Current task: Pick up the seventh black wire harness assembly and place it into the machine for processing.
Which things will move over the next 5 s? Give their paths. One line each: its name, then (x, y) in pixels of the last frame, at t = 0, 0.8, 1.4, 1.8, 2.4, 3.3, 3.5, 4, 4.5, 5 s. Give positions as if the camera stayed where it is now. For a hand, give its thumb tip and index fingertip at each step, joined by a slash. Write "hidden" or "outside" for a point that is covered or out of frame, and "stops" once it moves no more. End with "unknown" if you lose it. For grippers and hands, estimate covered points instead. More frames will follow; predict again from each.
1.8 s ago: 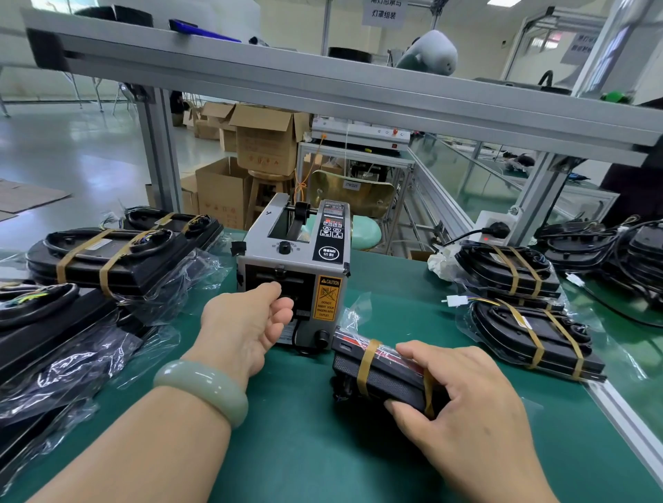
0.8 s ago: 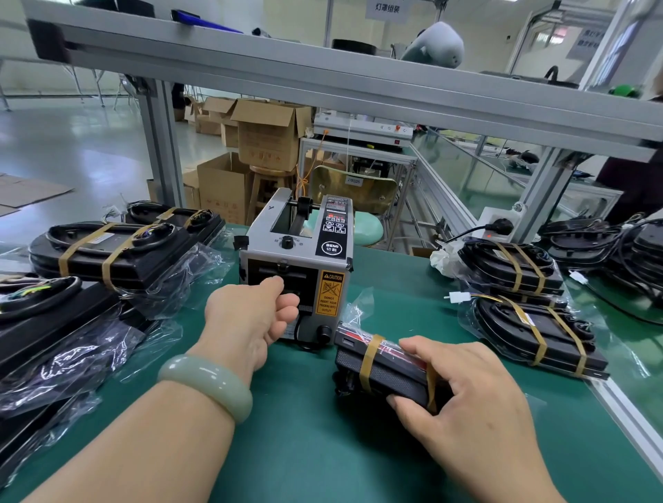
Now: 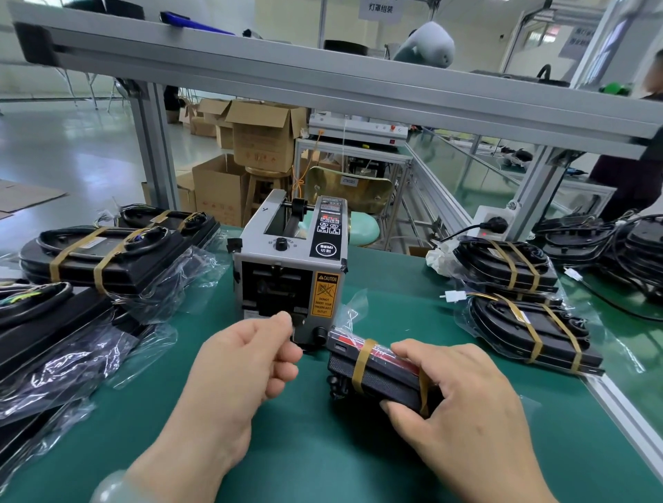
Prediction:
black banded lamp and wire harness assembly with red lens: (385, 375) (381, 377) (382, 377) (382, 377) (382, 377) (396, 380) (398, 383) (382, 369) (422, 353) (424, 353)
left hand: (288, 315)/(296, 336) (326, 337)/(335, 362) (329, 336)/(336, 370) (328, 331)/(339, 350) (329, 333)/(328, 356) (355, 356)/(361, 333) (342, 348)/(349, 327) (299, 333)/(312, 310) (265, 289)/(265, 297) (271, 278)/(270, 288)
right hand: (385, 417)/(388, 355) (383, 420)/(387, 361) (383, 418)/(385, 361) (384, 415)/(384, 364) (381, 417)/(385, 363) (385, 422)/(394, 328) (404, 412)/(402, 324) (412, 428)/(421, 335) (424, 386)/(449, 332) (415, 383)/(449, 337)

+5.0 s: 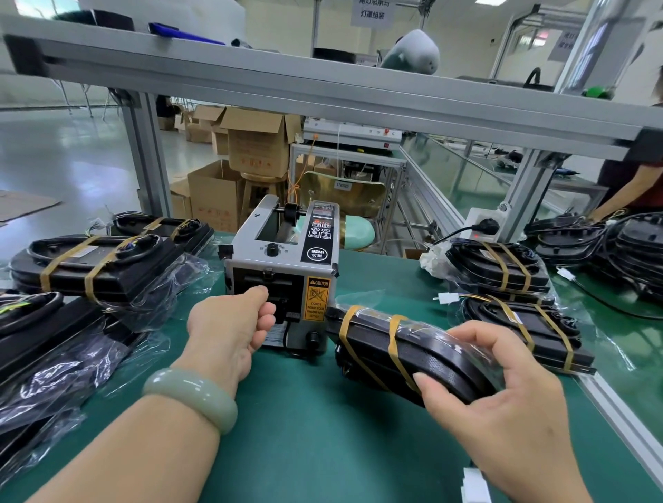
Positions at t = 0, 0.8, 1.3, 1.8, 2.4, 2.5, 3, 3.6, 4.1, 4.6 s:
black banded lamp and wire harness assembly with red lens: (412, 356) (406, 357) (401, 360) (397, 360) (390, 366) (378, 386) (385, 380) (392, 381) stops
left hand: (262, 284)/(262, 293) (267, 286)/(270, 294) (344, 332)/(345, 350) (348, 332)/(366, 343) (357, 338)/(369, 346) (355, 340)/(367, 353) (361, 371)/(361, 384) (373, 354)/(374, 369) (379, 360)/(378, 374) (385, 360)/(389, 374)
right hand: (405, 386)/(437, 340) (405, 391)/(430, 339) (401, 396)/(423, 340) (394, 396)/(423, 295) (388, 388)/(384, 348) (378, 378)/(377, 369) (408, 407)/(420, 386) (418, 352)/(420, 370) (416, 346)/(420, 360) (415, 346)/(421, 369)

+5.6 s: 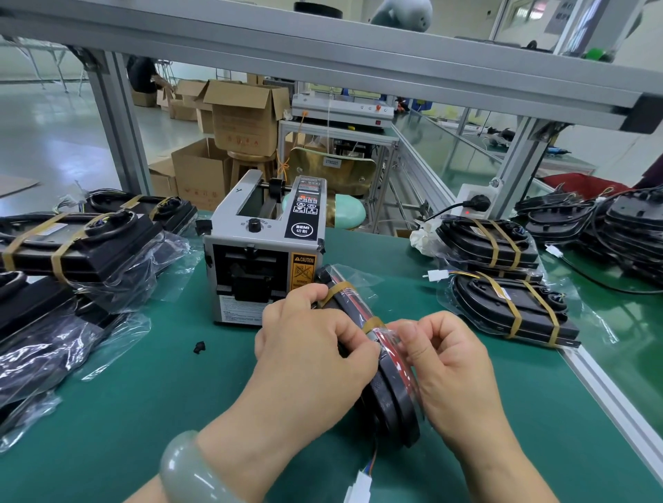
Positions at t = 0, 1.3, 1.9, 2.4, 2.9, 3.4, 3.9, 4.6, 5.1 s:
black banded lamp and wire harness assembly with red lens: (381, 360) (381, 357) (392, 341) (374, 342) (398, 325) (389, 328) (399, 323) (395, 323) (391, 325)
left hand: (376, 341)/(369, 359) (375, 350)/(390, 318) (371, 315)/(357, 297) (347, 366)/(344, 296) (251, 276)/(251, 286) (250, 263)/(251, 273) (259, 273)/(262, 281) (354, 288)/(367, 308) (357, 287)/(359, 323)
right hand: (395, 321)/(407, 345) (407, 320)/(408, 340) (497, 323)/(473, 324) (358, 402)/(389, 316) (368, 361)/(408, 303) (360, 373)/(398, 305) (369, 359)/(408, 304) (363, 357)/(401, 299) (358, 359)/(397, 301)

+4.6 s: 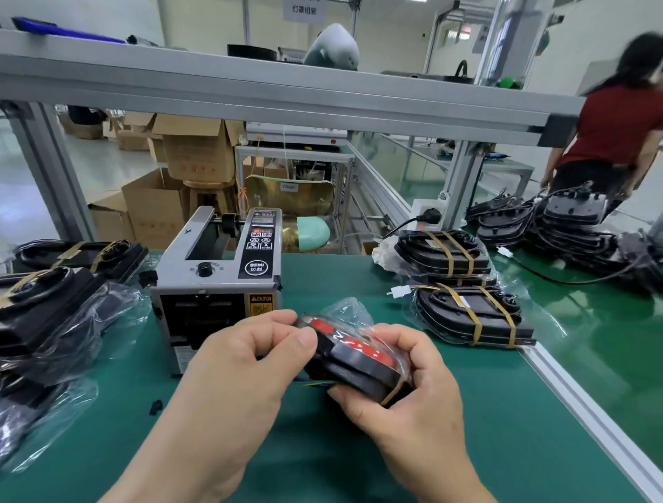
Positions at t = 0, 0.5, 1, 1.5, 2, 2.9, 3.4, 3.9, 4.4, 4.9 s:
black banded lamp and wire harness assembly with red lens: (354, 360) (351, 363) (349, 361) (349, 362) (349, 363) (330, 392) (327, 390) (315, 403) (305, 403) (300, 393)
left hand: (311, 329)/(325, 349) (313, 328)/(318, 366) (314, 329)/(326, 347) (312, 324)/(326, 346) (317, 335)/(314, 342) (292, 439)/(294, 363) (274, 435)/(273, 362) (289, 379)/(295, 381) (285, 354)/(273, 367) (255, 379)/(278, 349)
right hand: (326, 401)/(359, 334) (322, 404)/(355, 336) (322, 405)/(354, 334) (319, 408)/(355, 336) (316, 409)/(354, 335) (333, 469)/(341, 288) (351, 450)/(345, 354) (326, 473)/(327, 388) (319, 456)/(278, 350) (306, 428)/(281, 337)

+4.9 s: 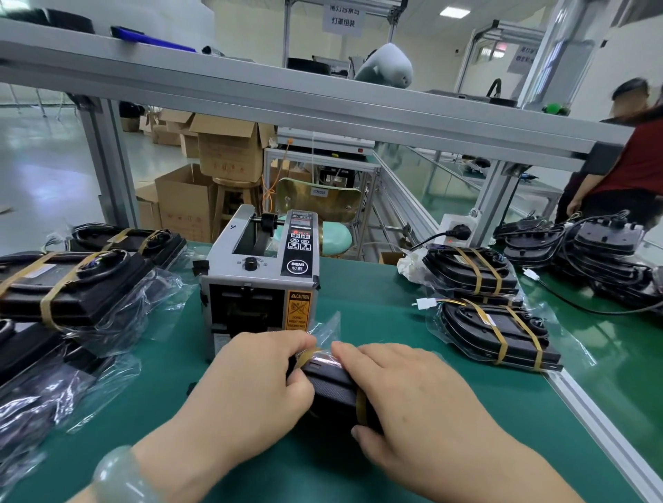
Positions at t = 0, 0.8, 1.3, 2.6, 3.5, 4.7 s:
black banded lamp and wire harness assembly with red lens: (336, 388) (331, 391) (326, 394) (340, 397) (356, 398) (357, 407)
left hand: (295, 370)/(316, 345) (234, 316)/(238, 321) (246, 298)/(244, 309) (291, 357)/(307, 369) (302, 351)/(314, 368) (317, 359)/(323, 377)
right hand: (339, 421)/(321, 334) (339, 430)/(309, 338) (336, 432)/(307, 344) (323, 429)/(310, 341) (340, 329)/(345, 346) (335, 334)/(346, 349)

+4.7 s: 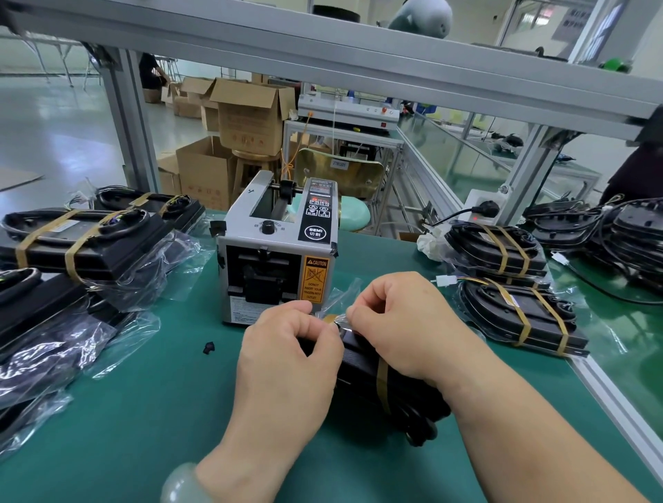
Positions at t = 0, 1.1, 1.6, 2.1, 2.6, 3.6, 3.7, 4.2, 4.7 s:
black banded lamp and wire harness assembly with red lens: (371, 374) (368, 371) (366, 368) (371, 370) (376, 364) (388, 367) (384, 370) (377, 379) (368, 381)
left hand: (332, 324)/(337, 343) (329, 330)/(331, 303) (302, 316)/(326, 306) (342, 305)/(334, 303) (336, 304)/(334, 306) (257, 275)/(260, 280) (260, 275)/(263, 282) (261, 263)/(263, 273) (290, 292)/(291, 313)
right hand: (352, 301)/(362, 317) (354, 300)/(361, 317) (328, 291)/(363, 318) (337, 290)/(368, 321) (419, 252)/(411, 256) (382, 438)/(414, 342) (376, 438)/(407, 343) (373, 440)/(398, 350) (356, 446)/(385, 357)

